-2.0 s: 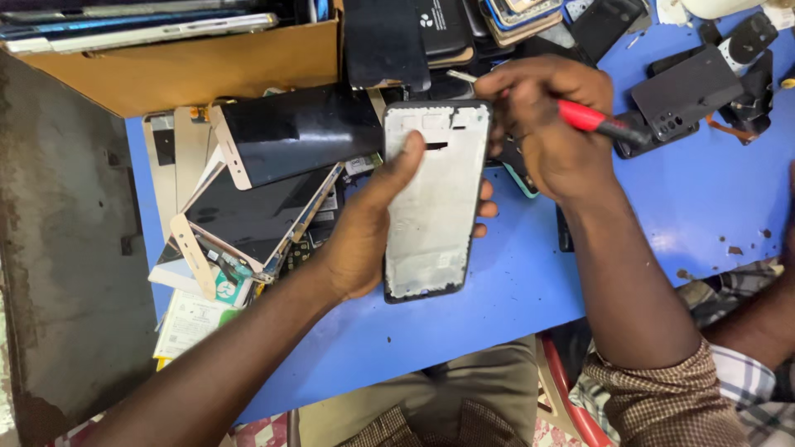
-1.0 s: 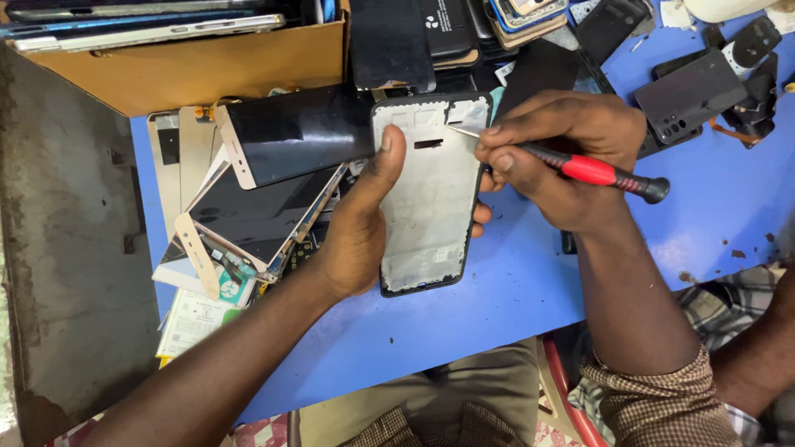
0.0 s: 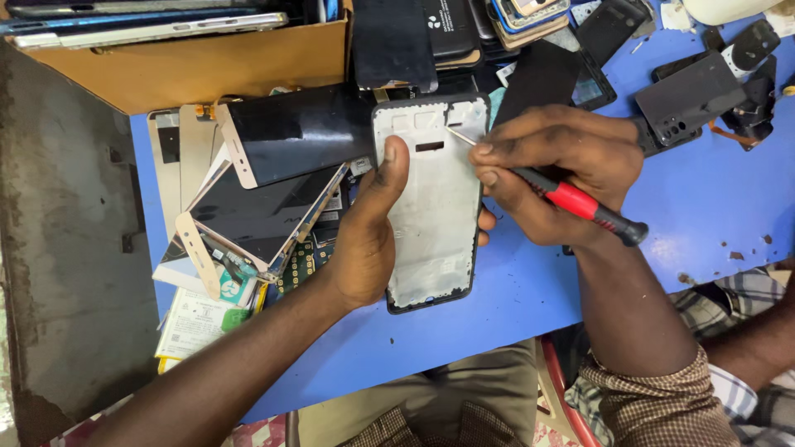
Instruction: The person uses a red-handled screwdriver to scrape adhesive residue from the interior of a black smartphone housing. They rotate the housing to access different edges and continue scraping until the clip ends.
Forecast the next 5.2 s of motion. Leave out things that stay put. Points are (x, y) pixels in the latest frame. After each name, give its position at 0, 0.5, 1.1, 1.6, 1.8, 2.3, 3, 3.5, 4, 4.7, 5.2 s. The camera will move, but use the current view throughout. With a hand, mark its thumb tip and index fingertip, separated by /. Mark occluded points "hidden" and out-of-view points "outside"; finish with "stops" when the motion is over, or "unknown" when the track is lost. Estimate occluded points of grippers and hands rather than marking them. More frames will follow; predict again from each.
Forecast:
red and black screwdriver: (550, 189) (545, 199) (542, 197) (534, 209) (524, 207) (527, 208) (529, 213) (534, 223) (527, 215) (527, 213) (556, 203)
left hand: (386, 141)/(475, 174) (386, 132)/(467, 169) (383, 135)/(466, 165) (395, 140)/(473, 174) (393, 142)/(471, 168) (391, 143)/(469, 172) (394, 138)/(470, 169) (404, 155)/(471, 177) (394, 142)/(470, 175) (392, 139)/(465, 163) (409, 152)/(475, 158)
right hand: (475, 167)/(490, 151) (471, 170)/(488, 155) (467, 171)/(483, 158) (470, 160)/(475, 156) (465, 160)/(469, 157) (458, 169)/(469, 163) (466, 172)/(471, 164) (470, 176)/(478, 175) (465, 173)/(473, 166) (464, 166)/(470, 157) (496, 174)/(517, 143)

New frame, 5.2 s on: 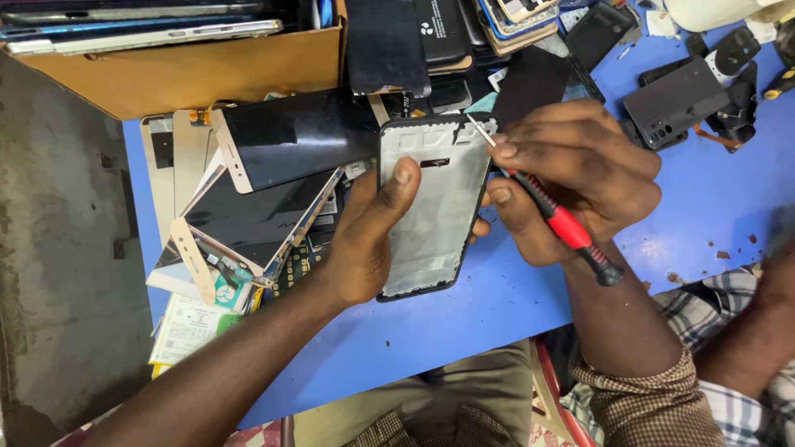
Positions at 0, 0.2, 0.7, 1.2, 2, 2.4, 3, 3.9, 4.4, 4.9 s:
black smartphone housing with silver interior: (431, 206) (429, 204) (427, 202) (431, 199) (429, 203) (429, 206) (434, 200) (440, 221) (439, 216) (444, 216)
red and black screwdriver: (548, 207) (554, 213) (544, 206) (554, 204) (555, 205) (551, 206) (544, 208) (528, 217) (556, 211) (606, 205)
left hand: (404, 158)/(469, 164) (400, 156)/(468, 162) (411, 159)/(462, 162) (437, 171)/(472, 164) (435, 170)/(468, 166) (437, 174)/(467, 169) (431, 168)/(462, 156) (405, 148)/(486, 197) (415, 157)/(481, 191) (471, 205)/(454, 118)
right hand: (490, 179)/(509, 149) (491, 178)/(508, 154) (483, 157)/(502, 146) (485, 158)/(507, 144) (485, 166)/(500, 153) (482, 166)/(496, 155) (479, 184)/(502, 156) (455, 200)/(475, 175) (488, 193)/(500, 170) (541, 194)/(535, 169)

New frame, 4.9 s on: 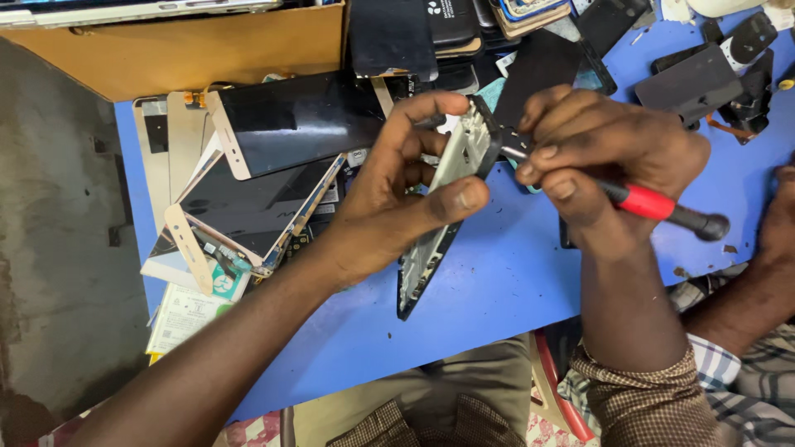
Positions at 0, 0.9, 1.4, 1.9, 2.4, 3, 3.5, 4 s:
black smartphone housing with silver interior: (447, 206) (454, 222) (442, 192) (442, 188) (439, 190) (440, 197) (440, 209) (434, 203)
red and black screwdriver: (620, 195) (573, 111) (628, 120) (543, 174) (539, 175) (556, 177) (565, 168) (491, 205)
left hand: (476, 194)/(458, 103) (437, 146)/(449, 117) (448, 157)/(431, 99) (448, 151)/(433, 108) (445, 149)/(431, 110) (450, 155)/(438, 124) (450, 166)/(439, 117) (435, 153)/(422, 104)
right hand: (551, 182)/(545, 156) (613, 99)/(566, 117) (590, 89)/(580, 75) (479, 141)/(494, 120) (479, 141)/(493, 121) (486, 139)/(493, 133) (493, 143)/(503, 142) (449, 147)/(465, 152)

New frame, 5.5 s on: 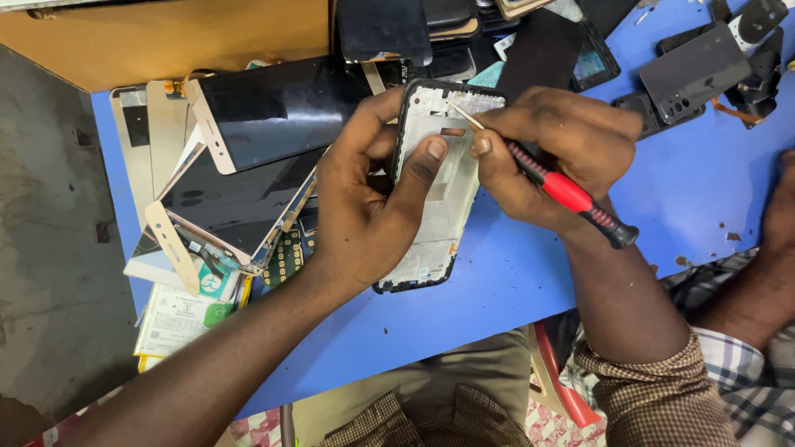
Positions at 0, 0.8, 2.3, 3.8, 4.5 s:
black smartphone housing with silver interior: (439, 186) (441, 194) (453, 223) (444, 205) (436, 207)
red and black screwdriver: (544, 179) (557, 184) (634, 138) (641, 148) (606, 156)
left hand: (439, 144)/(424, 94) (438, 145)/(428, 117) (468, 177)/(467, 147) (445, 159)/(436, 133) (452, 153)/(421, 130)
right hand: (475, 124)/(484, 120) (479, 135)/(493, 118) (519, 141)/(530, 147) (544, 126)/(555, 133) (508, 130)/(516, 129)

